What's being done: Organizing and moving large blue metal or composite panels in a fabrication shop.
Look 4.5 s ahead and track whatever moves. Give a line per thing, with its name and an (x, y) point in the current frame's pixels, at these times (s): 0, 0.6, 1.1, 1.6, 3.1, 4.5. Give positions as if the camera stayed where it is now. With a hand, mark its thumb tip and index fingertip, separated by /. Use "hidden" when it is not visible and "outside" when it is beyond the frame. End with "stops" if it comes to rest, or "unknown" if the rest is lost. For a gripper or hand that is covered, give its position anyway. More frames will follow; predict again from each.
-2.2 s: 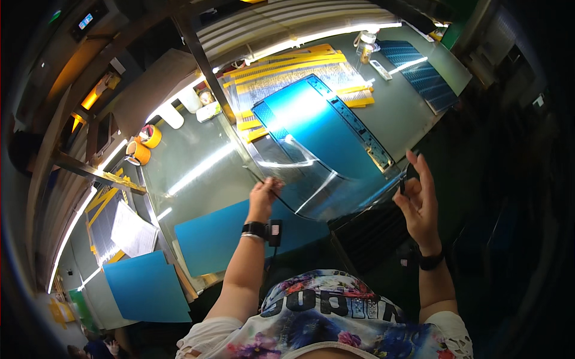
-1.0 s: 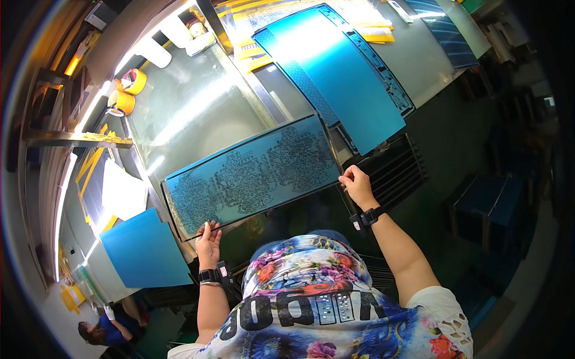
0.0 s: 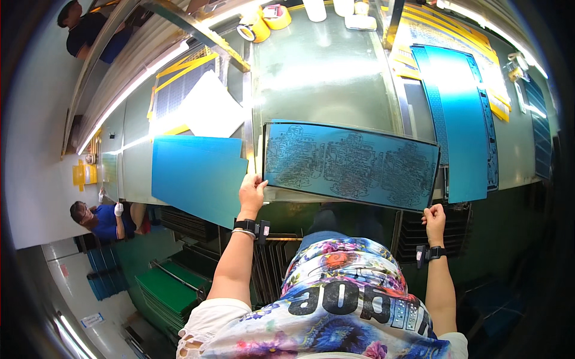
long glossy blue panel: (461, 117) (461, 117) (461, 117) (461, 117) (461, 117) (440, 129)
left hand: (265, 182)/(260, 182) (266, 180)/(257, 168) (278, 168)/(276, 153) (293, 131)/(279, 118) (311, 185)/(320, 179) (402, 199)/(400, 202)
right hand: (426, 208)/(430, 212) (429, 209)/(438, 198) (429, 173)/(436, 147) (434, 187)/(437, 165) unknown

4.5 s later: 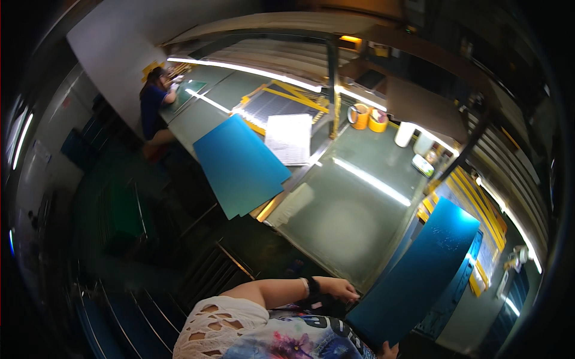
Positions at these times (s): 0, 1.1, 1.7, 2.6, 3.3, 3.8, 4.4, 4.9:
long glossy blue panel: (420, 274) (260, 171) (263, 187) (218, 204) (134, 291) (150, 343) outside outside
stack of large blue panels: (239, 164) (236, 162) (237, 181) (206, 223) (137, 310) (153, 356) outside outside
white paper documents: (288, 138) (298, 142) (316, 155) (247, 203) (164, 274) (163, 322) (170, 345) (160, 343)
left hand: (358, 296)/(354, 299) (238, 196)/(237, 198) (234, 216)/(240, 218) (219, 262)/(215, 258) (179, 335)/(186, 336) (181, 358)/(187, 358) outside outside
right hand: (383, 344)/(394, 333) (320, 153)/(333, 150) (336, 158)/(337, 163) (268, 202)/(265, 199) (163, 275)/(164, 273) (155, 316)/(158, 316) (164, 342)/(168, 343) (158, 352)/(163, 351)

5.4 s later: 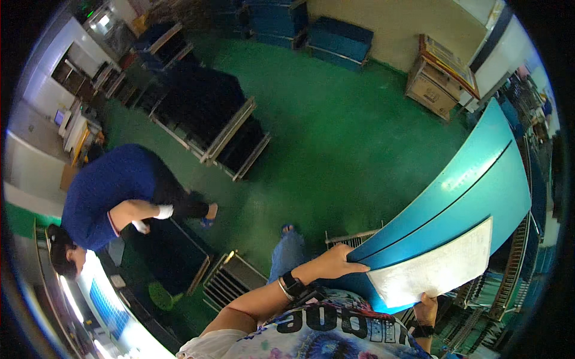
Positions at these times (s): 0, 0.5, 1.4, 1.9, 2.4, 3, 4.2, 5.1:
long glossy blue panel: (463, 220) (412, 138) (448, 76) (500, 107) (522, 121) (542, 144) (524, 100) (527, 122)
stack of large blue panels: (449, 215) (406, 131) (446, 67) (501, 100) (521, 114) (541, 137) (524, 95) (528, 118)
white paper documents: (436, 267) (412, 163) (453, 84) (503, 112) (524, 124) (544, 142) (528, 104) (531, 122)
left hand: (366, 270)/(366, 262) (361, 143)/(360, 144) (434, 54)/(431, 52) (493, 72)/(493, 74) (516, 93)/(515, 96) (534, 120)/(534, 123) (523, 83)/(522, 84) (535, 113)/(533, 114)
right hand: (423, 295)/(427, 279) (415, 186)/(417, 180) (470, 87)/(469, 88) (509, 111)/(508, 116) (528, 127)/(528, 132) (547, 149)/(549, 154) (535, 109)/(534, 109) (547, 135)/(546, 137)

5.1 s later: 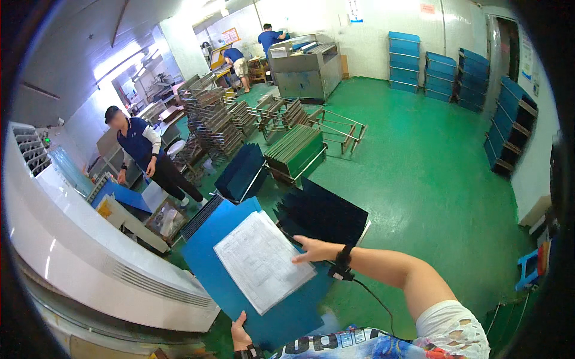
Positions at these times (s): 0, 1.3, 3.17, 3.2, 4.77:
long glossy blue panel: (265, 274) (234, 231) (151, 167) stops
stack of large blue panels: (256, 272) (224, 242) (145, 180) stops
white paper documents: (264, 260) (212, 227) (146, 178) stops
left hand: (242, 312)/(244, 306) (266, 194)/(266, 198) (271, 236)/(272, 234) (273, 235)/(275, 233) (237, 226)/(239, 229)
right hand: (293, 262)/(295, 236) (395, 113)/(393, 116) (252, 140)/(251, 144) (251, 139)/(250, 143) (192, 86)/(192, 89)

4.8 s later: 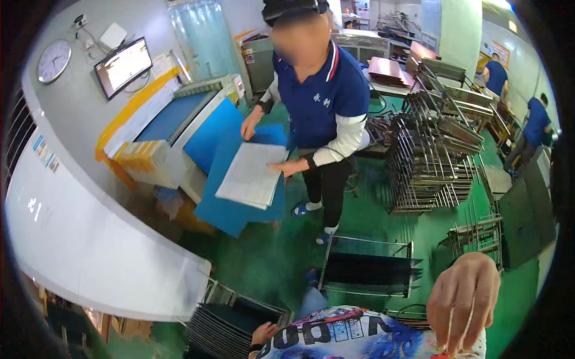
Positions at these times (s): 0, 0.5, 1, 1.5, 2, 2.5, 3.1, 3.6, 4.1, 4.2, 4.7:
left hand: (272, 329)/(272, 327) (241, 267)/(243, 265) (403, 187)/(403, 194) (467, 299)/(462, 299) (423, 325)/(425, 325) (483, 321)/(496, 313) (331, 222)/(336, 263) (351, 241)/(343, 257) (311, 201)/(306, 225) (291, 166)/(288, 185) (287, 141)/(292, 158)
right hand: (484, 318)/(464, 339) (428, 283)/(411, 272) (420, 341)/(419, 333) (356, 242)/(346, 241) (383, 155)/(375, 149) (415, 163)/(411, 156) (385, 172)/(371, 164) (377, 159)/(373, 156) (374, 115)/(376, 117) (386, 114)/(387, 117) (380, 135)/(378, 135)

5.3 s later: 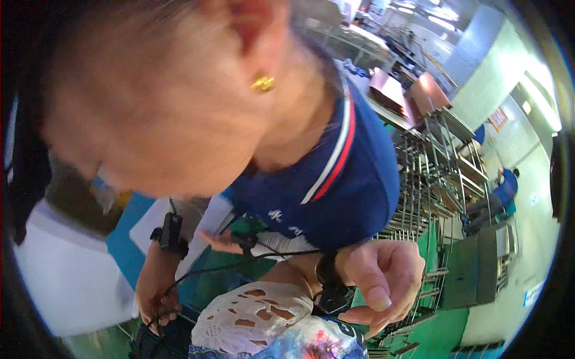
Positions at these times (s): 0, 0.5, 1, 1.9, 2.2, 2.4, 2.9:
left hand: (359, 312)/(354, 335) (290, 305)/(315, 323) (270, 269)/(301, 261) (334, 287)/(346, 259) (340, 282)/(352, 258) (344, 269)/(350, 260) (341, 280)/(353, 259)
right hand: (356, 324)/(366, 336) (286, 314)/(285, 327) (317, 282)/(317, 287) (318, 241)/(330, 243) (333, 234)/(348, 233) (352, 243)/(361, 246) (358, 258)/(364, 261)

